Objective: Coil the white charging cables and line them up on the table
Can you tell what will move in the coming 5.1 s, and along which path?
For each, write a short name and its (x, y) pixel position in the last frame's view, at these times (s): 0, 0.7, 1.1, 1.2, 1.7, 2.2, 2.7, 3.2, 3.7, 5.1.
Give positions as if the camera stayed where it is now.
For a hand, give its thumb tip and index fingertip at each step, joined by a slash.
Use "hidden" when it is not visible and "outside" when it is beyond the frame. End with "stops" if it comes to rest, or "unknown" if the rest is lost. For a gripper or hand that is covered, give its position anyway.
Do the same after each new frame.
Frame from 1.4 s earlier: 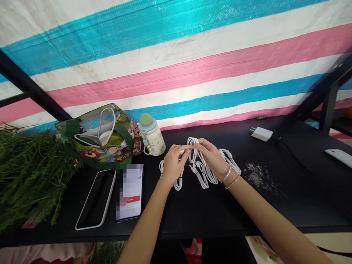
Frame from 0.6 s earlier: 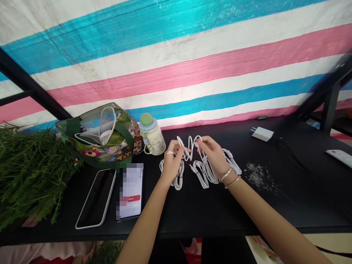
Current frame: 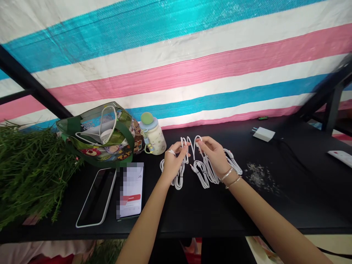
white charging cable: (189, 148) (187, 149) (181, 148) (177, 147) (174, 148) (178, 147) stops
left hand: (187, 146)/(191, 145) (189, 149)/(192, 148) (180, 140)/(182, 143) (176, 138)/(178, 141) (173, 136)/(176, 141) (181, 139)/(180, 140) (180, 139)/(181, 140) (180, 142)/(182, 144) (178, 138)/(180, 142) (182, 141)/(183, 142)
right hand: (195, 141)/(196, 142) (192, 144)/(193, 145) (198, 138)/(190, 147) (196, 140)/(189, 148) (186, 152)/(186, 161) (192, 145)/(187, 150) (189, 151)/(184, 149) (189, 151)/(181, 150) (186, 151)/(180, 152) (184, 154)/(182, 158)

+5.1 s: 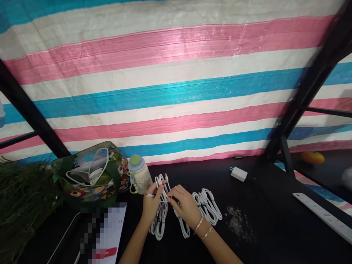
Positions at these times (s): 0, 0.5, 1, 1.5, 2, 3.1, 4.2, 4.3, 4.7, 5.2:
white charging cable: (162, 187) (162, 188) (163, 187) (161, 190) (160, 193) (162, 196) (161, 198) (161, 198) (162, 198) (163, 196)
left hand: (165, 184)/(167, 183) (163, 185)/(165, 183) (165, 184)/(168, 186) (162, 181)/(166, 188) (157, 179)/(160, 183) (160, 178)/(165, 184) (162, 179)/(166, 183) (163, 180)/(167, 182) (164, 181)/(168, 184) (161, 179)/(167, 179)
right hand: (167, 196)/(165, 201) (166, 203)/(164, 201) (165, 202)/(167, 203) (169, 195)/(166, 199) (169, 196)/(166, 198) (161, 210)/(167, 214) (161, 210)/(166, 221) (162, 209)/(165, 221) (160, 213)/(164, 219) (162, 213)/(166, 216)

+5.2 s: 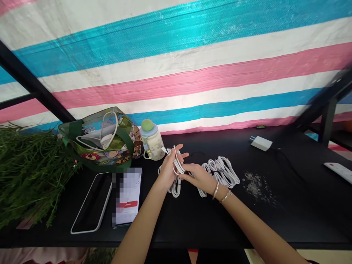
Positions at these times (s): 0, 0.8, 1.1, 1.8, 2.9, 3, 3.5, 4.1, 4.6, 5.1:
white charging cable: (177, 161) (179, 161) (179, 161) (178, 160) (177, 160) (178, 160) (183, 152) (181, 154) (181, 152) (179, 154)
left hand: (175, 145)/(182, 145) (176, 145)/(183, 146) (175, 145)/(182, 144) (172, 145)/(178, 148) (174, 145)/(181, 163) (174, 144)/(179, 162) (180, 146)/(188, 145) (178, 149)/(178, 141) (180, 151)/(181, 142) (182, 152)/(184, 148)
right hand: (176, 176)/(181, 179) (175, 175)/(181, 180) (174, 174)/(183, 178) (177, 168)/(185, 178) (178, 169)/(175, 174) (180, 167)/(178, 176) (189, 158)/(189, 170) (182, 163)/(182, 169) (182, 162)/(184, 166) (178, 166)/(179, 165)

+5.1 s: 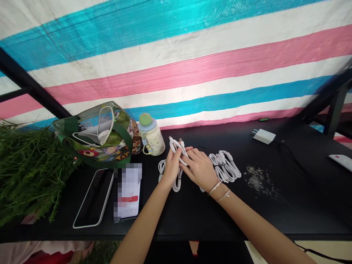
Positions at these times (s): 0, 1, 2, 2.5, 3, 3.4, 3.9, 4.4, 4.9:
white charging cable: (178, 149) (195, 161) (197, 152) (194, 150) (192, 151) (193, 151) (196, 152) (191, 149) (187, 146)
left hand: (181, 147)/(184, 143) (197, 160)/(202, 167) (188, 153)/(191, 157) (184, 152)/(187, 153) (183, 151)/(187, 152) (183, 151)/(187, 152) (187, 151)/(191, 152) (184, 148)/(184, 146) (182, 144)/(181, 147)
right hand: (178, 161)/(179, 160) (190, 151)/(191, 156) (208, 138)/(202, 145) (202, 144)/(196, 144) (200, 145)/(195, 145) (200, 146)/(197, 148) (185, 150)/(188, 145) (183, 151)/(186, 150) (183, 154)/(180, 148)

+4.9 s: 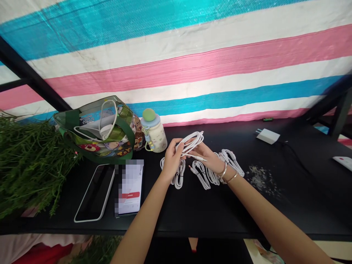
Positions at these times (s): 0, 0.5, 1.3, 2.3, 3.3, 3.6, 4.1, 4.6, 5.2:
white charging cable: (191, 144) (189, 143) (196, 140) (199, 138) (195, 140) (194, 141) stops
left hand: (186, 141)/(184, 144) (185, 140)/(183, 145) (187, 143)/(187, 149) (192, 145)/(190, 145) (186, 144)/(185, 144) stops
right hand: (187, 151)/(183, 145) (188, 153)/(184, 146) (194, 143)/(193, 143) (199, 140)/(193, 144) (194, 143)/(189, 147) (192, 144)/(187, 148) (190, 147)/(188, 152) (188, 149)/(190, 142) (188, 148)/(190, 145)

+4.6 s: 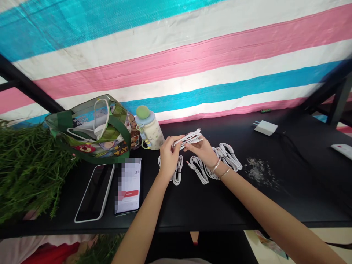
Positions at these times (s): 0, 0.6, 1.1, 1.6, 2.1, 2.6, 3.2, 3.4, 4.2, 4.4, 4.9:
left hand: (180, 141)/(186, 138) (181, 141)/(187, 139) (179, 140)/(183, 140) (180, 141)/(183, 143) (183, 144)/(184, 148) (183, 143)/(185, 143) (186, 144)/(185, 145) (184, 144)/(184, 145) (179, 146)/(182, 145) (180, 143)/(183, 143) (183, 143)/(184, 139)
right hand: (183, 145)/(186, 138) (184, 144)/(186, 141) (182, 148)/(183, 140) (184, 146)/(182, 140) (183, 145)/(183, 142) (182, 144)/(186, 146) (183, 144)/(184, 145) (181, 146)/(183, 143) (180, 149)/(182, 144) (181, 147)/(183, 143) (183, 146)/(185, 143)

